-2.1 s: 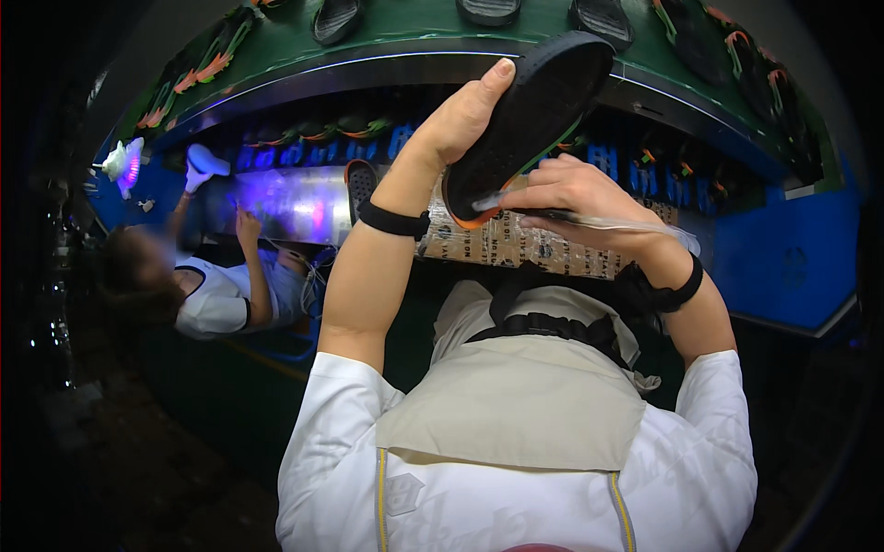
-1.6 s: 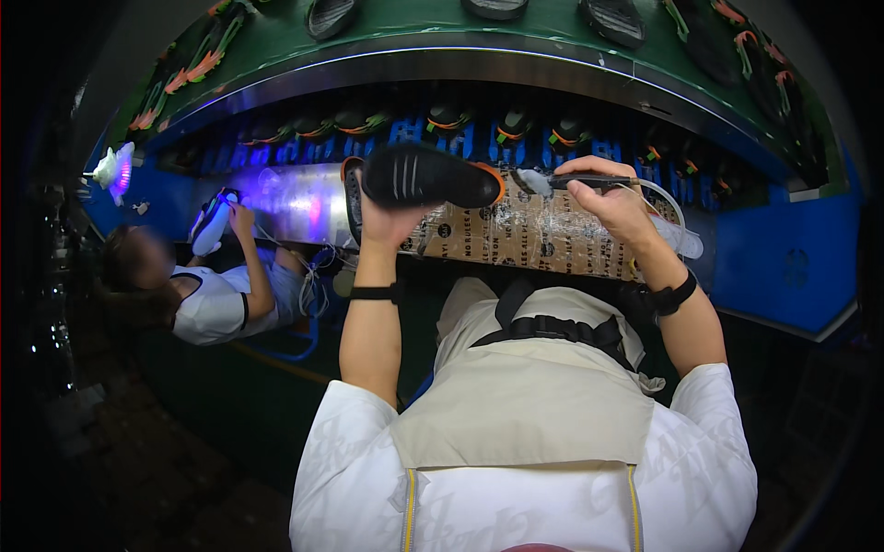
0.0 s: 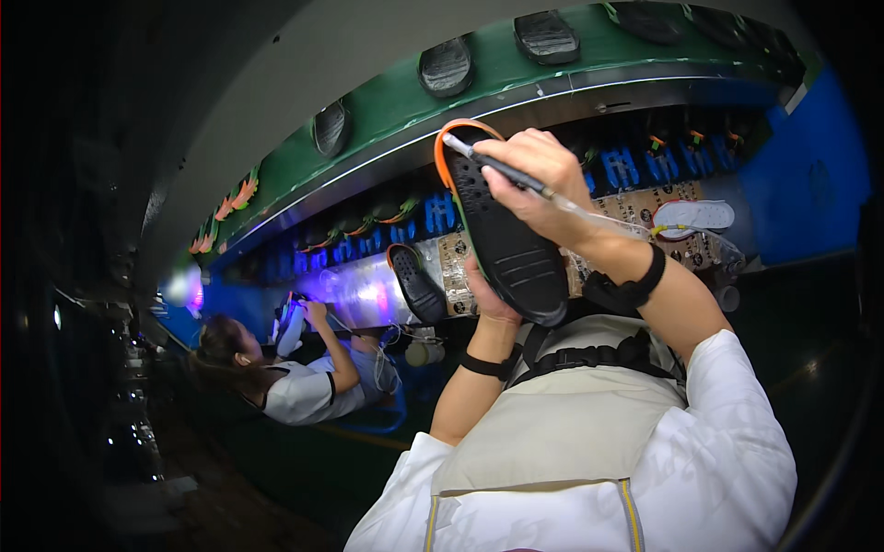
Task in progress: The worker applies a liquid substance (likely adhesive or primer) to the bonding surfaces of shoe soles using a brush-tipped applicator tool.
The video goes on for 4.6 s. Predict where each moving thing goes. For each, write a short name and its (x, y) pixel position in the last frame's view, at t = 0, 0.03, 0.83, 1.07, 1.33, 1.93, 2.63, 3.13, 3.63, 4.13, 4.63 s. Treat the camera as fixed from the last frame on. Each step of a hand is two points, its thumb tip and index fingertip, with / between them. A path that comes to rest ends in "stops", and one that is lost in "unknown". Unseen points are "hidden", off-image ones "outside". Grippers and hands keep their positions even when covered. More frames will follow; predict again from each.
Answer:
brush applicator with tube: (504, 168) (499, 178) (487, 252) (489, 264) (494, 278) (526, 316) (539, 275) (565, 258) (582, 244) (570, 244) (573, 240)
black sole with orange-green trim: (503, 228) (505, 228) (468, 223) (460, 219) (439, 216) (410, 218) (476, 199) (479, 236) (475, 279) stops
black sole with orange-green trim: (416, 283) (416, 283) (416, 283) (416, 283) (416, 283) (416, 283) (416, 283) (416, 283) (416, 283) (393, 294) (306, 247)
left hand: (463, 249)/(498, 215) (464, 252)/(498, 219) (435, 254)/(471, 212) (430, 246)/(467, 207) (420, 248)/(456, 208) (377, 237)/(439, 182) (431, 189)/(473, 173) (463, 228)/(489, 219) (454, 299)/(472, 287) (431, 308)/(440, 306) (317, 293)/(331, 269)
right hand: (490, 185)/(482, 165) (484, 181)/(475, 158) (474, 268)/(455, 260) (481, 262)/(458, 250) (493, 279)/(468, 274) (535, 331)/(506, 328) (536, 291)/(508, 281) (563, 276)/(540, 259) (580, 255)/(569, 237) (565, 257)/(559, 241) (569, 251)/(562, 237)

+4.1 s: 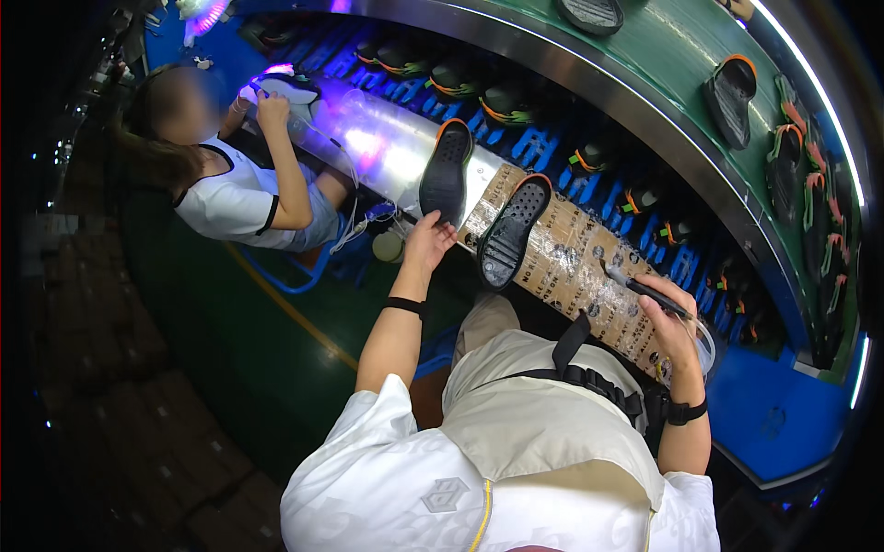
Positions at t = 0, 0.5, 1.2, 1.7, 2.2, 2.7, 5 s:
brush applicator with tube: (649, 293) (646, 289) (643, 276) (640, 268) (653, 269) (656, 271) (678, 253)
black sole with orange-green trim: (512, 232) (512, 232) (516, 217) (435, 171) (449, 174) stops
black sole with orange-green trim: (445, 174) (474, 36) (712, 106) (765, 144) stops
black sole with orange-green trim: hidden hidden hidden hidden hidden outside (621, 247)
left hand: (432, 210)/(441, 214) (389, 102)/(429, 93) (527, 259)/(509, 210) (459, 186)/(427, 162) outside outside (593, 192)/(643, 210)
right hand: (639, 299)/(639, 280) (638, 294)/(637, 277) (637, 284)/(636, 269) (636, 276)/(635, 262) (648, 274)/(648, 263) (650, 273)/(649, 260) (678, 261)/(674, 230)

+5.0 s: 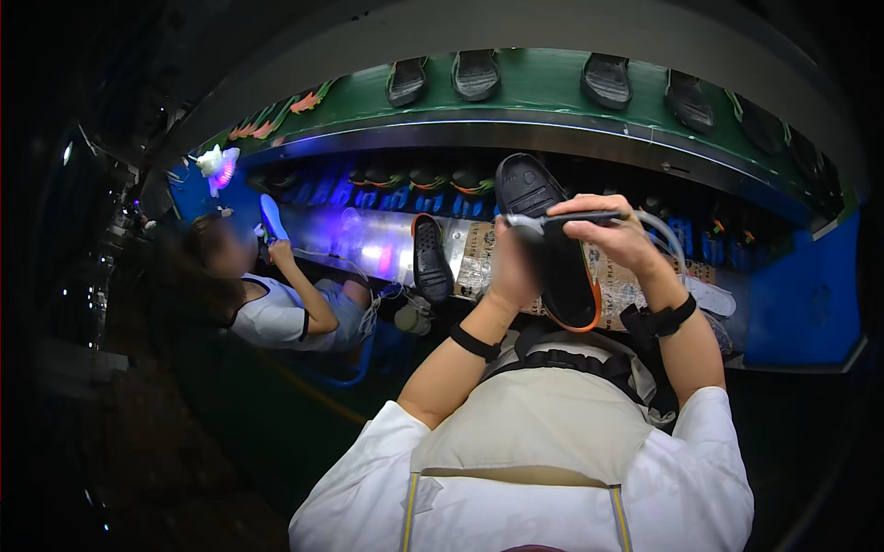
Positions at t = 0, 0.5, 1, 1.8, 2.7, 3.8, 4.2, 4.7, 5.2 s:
brush applicator with tube: (566, 218) (568, 226) (547, 233) (568, 233) (605, 236) (553, 195) (546, 182) (565, 155) (534, 169)
black sole with orange-green trim: (548, 241) (516, 215) (463, 184) (529, 156) (474, 267) (491, 230) (522, 212) (524, 196) (517, 207)
left hand: (502, 213)/(554, 204) (461, 189)/(513, 174) (404, 172)/(479, 144) (467, 107)/(533, 108) (415, 238)/(461, 239) (459, 240)/(494, 226) (484, 220)/(520, 206) (486, 203)/(524, 188) (483, 212)/(520, 196)
right hand: (567, 224)/(555, 204) (548, 240)/(537, 222) (532, 260)/(520, 241) (557, 260)/(542, 242) (594, 243)/(587, 236) (546, 196)/(537, 190) (532, 186)/(530, 171) (552, 164)/(548, 145) (519, 177)/(511, 152)

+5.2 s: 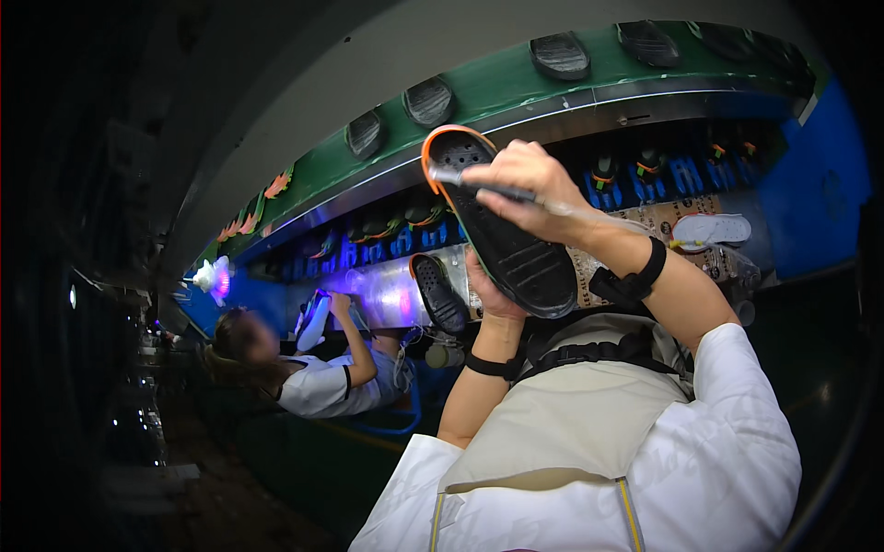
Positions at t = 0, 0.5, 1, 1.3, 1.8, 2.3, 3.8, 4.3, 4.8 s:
brush applicator with tube: (497, 188) (506, 193) (531, 262) (501, 167) (528, 257) (555, 274) (541, 220) (523, 173) (505, 216)
black sole with orange-green trim: (500, 225) (487, 220) (463, 210) (495, 209) (462, 203) (447, 185) (488, 194) (505, 204) (495, 206)
left hand: (470, 242)/(499, 212) (458, 237)/(486, 204) (444, 231)/(485, 191) (456, 229)/(490, 195) (435, 235)/(475, 192) (409, 220)/(467, 168) (441, 213)/(496, 176) (465, 214)/(498, 182) (459, 222)/(489, 188)
right hand: (486, 201)/(468, 181) (499, 220)/(481, 203) (528, 273)/(505, 262) (492, 191)/(473, 168) (515, 264)/(497, 250) (550, 289)/(528, 277) (537, 244)/(518, 220) (507, 200)/(495, 172) (501, 225)/(482, 199)

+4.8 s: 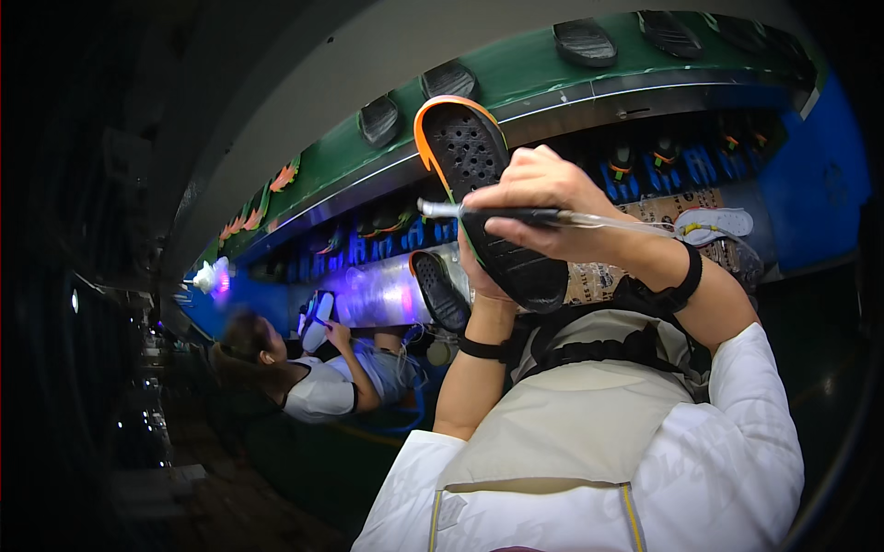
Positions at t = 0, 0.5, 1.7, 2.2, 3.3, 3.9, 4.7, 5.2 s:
brush applicator with tube: (500, 214) (541, 267) (591, 215) (599, 210) (604, 190) (604, 182) (518, 170) (532, 162)
black sole with orange-green trim: (490, 204) (487, 231) (307, 191) (317, 170) hidden (335, 145) stops
black sole with orange-green trim: hidden hidden hidden hidden (328, 195) (400, 207) (532, 228) (524, 222)
left hand: (456, 220)/(486, 186) (460, 251)/(492, 227) (313, 217)/(349, 172) (342, 170)/(313, 173) (311, 179)/(301, 181) (397, 210)/(397, 200) (471, 219)/(516, 187) (463, 217)/(511, 182)
right hand: (497, 223)/(476, 197) (536, 279)/(514, 261) (585, 223)/(576, 205) (595, 221)/(586, 206) (601, 192)/(595, 183) (613, 179)/(602, 172) (504, 179)/(496, 172) (527, 181)/(515, 168)

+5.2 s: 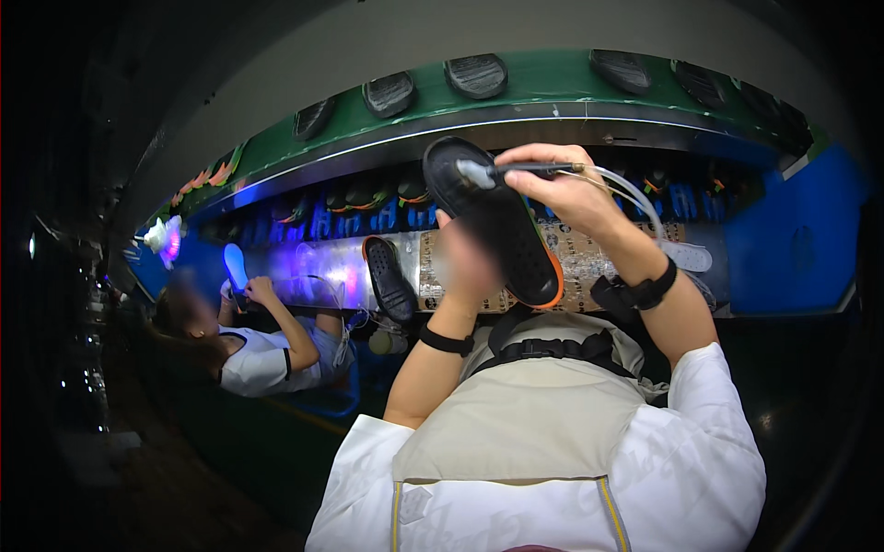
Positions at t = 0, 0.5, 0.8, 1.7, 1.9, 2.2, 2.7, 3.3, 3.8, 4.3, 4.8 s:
brush applicator with tube: (519, 168) (498, 192) (498, 220) (520, 266) (508, 235) (514, 235) (510, 232) (554, 210) (511, 210) (496, 192) (521, 160)
black sole with orange-green trim: (495, 224) (496, 229) (470, 219) (402, 174) (419, 159) (492, 151) (506, 175) (431, 256) (465, 243) (490, 221) (494, 217)
left hand: (435, 209)/(487, 182) (436, 213)/(486, 186) (412, 205)/(459, 178) (327, 177)/(417, 126) (338, 152)/(445, 113) (428, 111)/(484, 111) (502, 117)/(521, 155) (370, 248)/(416, 234) (441, 261)/(479, 244) (457, 242)/(497, 224) (466, 238)/(514, 218)
right hand: (512, 186)/(500, 171) (498, 204)/(482, 188) (501, 230)/(485, 213) (510, 283)/(482, 268) (506, 265)/(485, 248) (508, 253)/(487, 234) (509, 256)/(481, 239) (549, 220)/(538, 211) (499, 216)/(495, 212) (486, 198)/(484, 184) (508, 173)/(504, 155)

